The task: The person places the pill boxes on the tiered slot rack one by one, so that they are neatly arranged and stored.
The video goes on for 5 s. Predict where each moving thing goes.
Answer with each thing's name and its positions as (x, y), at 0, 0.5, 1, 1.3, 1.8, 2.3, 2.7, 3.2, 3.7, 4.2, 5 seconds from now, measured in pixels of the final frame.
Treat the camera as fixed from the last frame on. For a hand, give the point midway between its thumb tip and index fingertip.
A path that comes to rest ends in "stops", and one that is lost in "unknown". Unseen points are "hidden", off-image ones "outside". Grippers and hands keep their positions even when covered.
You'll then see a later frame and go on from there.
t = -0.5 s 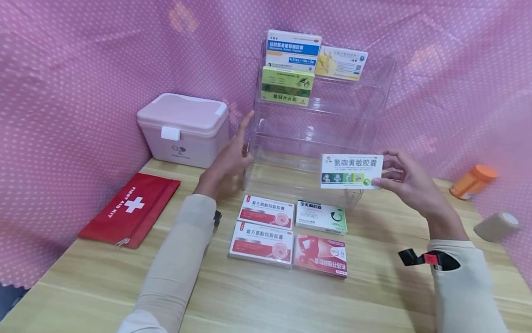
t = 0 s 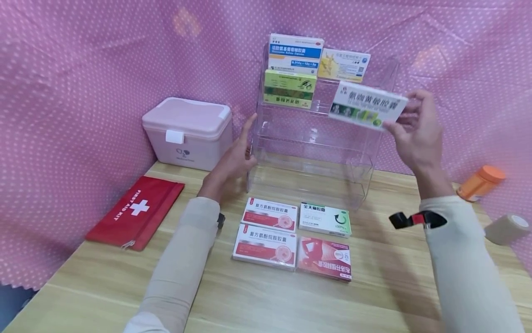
white pill box with green picture strip: (367, 105) (358, 79) (339, 96) stops
right hand: (387, 110) (380, 73) (363, 93) (368, 91) (381, 142) (377, 193) (352, 221) (338, 222) (339, 223) (340, 227) (344, 230)

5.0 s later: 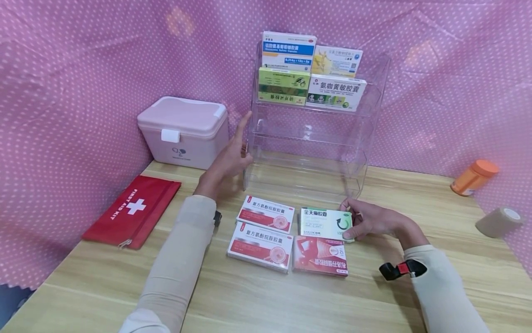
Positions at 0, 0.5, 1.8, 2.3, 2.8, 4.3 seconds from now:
white and green pill box with ring logo: (327, 224) (326, 224) (327, 160) (336, 114) (320, 123) (279, 119)
right hand: (339, 226) (338, 225) (345, 160) (357, 116) (337, 117) (309, 141)

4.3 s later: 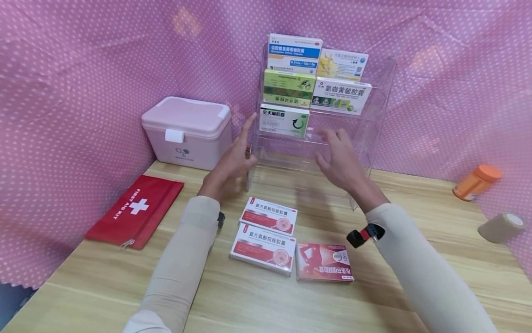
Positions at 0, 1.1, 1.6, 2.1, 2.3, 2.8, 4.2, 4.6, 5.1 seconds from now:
red pill box: (324, 263) (323, 264) (323, 264) (325, 264) (324, 263) (324, 264) (329, 261) (328, 241) (328, 224)
right hand: (313, 143) (336, 258) (330, 260) (330, 261) (330, 261) (330, 261) (334, 256) (335, 232) (339, 213)

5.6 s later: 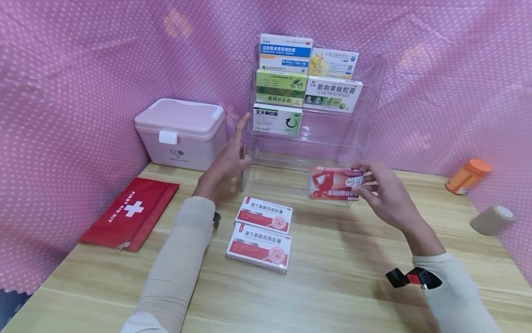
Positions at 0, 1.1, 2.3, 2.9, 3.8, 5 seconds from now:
red pill box: (336, 183) (332, 117) (327, 126) stops
white pill box with red band: (264, 216) (264, 216) (264, 216) (264, 216) (266, 216) (282, 220)
right hand: (348, 179) (346, 112) (339, 146) (302, 198) (287, 218) (298, 223)

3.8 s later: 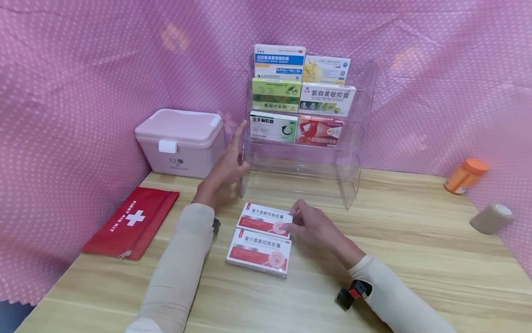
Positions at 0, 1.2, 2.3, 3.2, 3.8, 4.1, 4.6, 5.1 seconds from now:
white pill box with red band: (265, 220) (281, 224) (282, 226) (285, 220) (306, 162) (320, 140) (306, 159) (278, 155)
right hand: (285, 222) (297, 226) (298, 228) (300, 210) (323, 162) (337, 143) (325, 156) (300, 153)

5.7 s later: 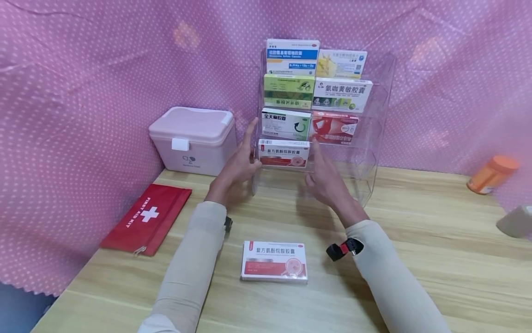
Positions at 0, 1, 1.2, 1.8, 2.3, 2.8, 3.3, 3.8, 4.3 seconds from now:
white pill box with red band: (274, 261) (274, 261) (274, 261) (274, 261) (275, 263) (277, 266) (277, 285) (280, 261) (313, 193)
right hand: (306, 155) (305, 205) (304, 227) (295, 247) (292, 258) (292, 261) (291, 269) (294, 244) (331, 184)

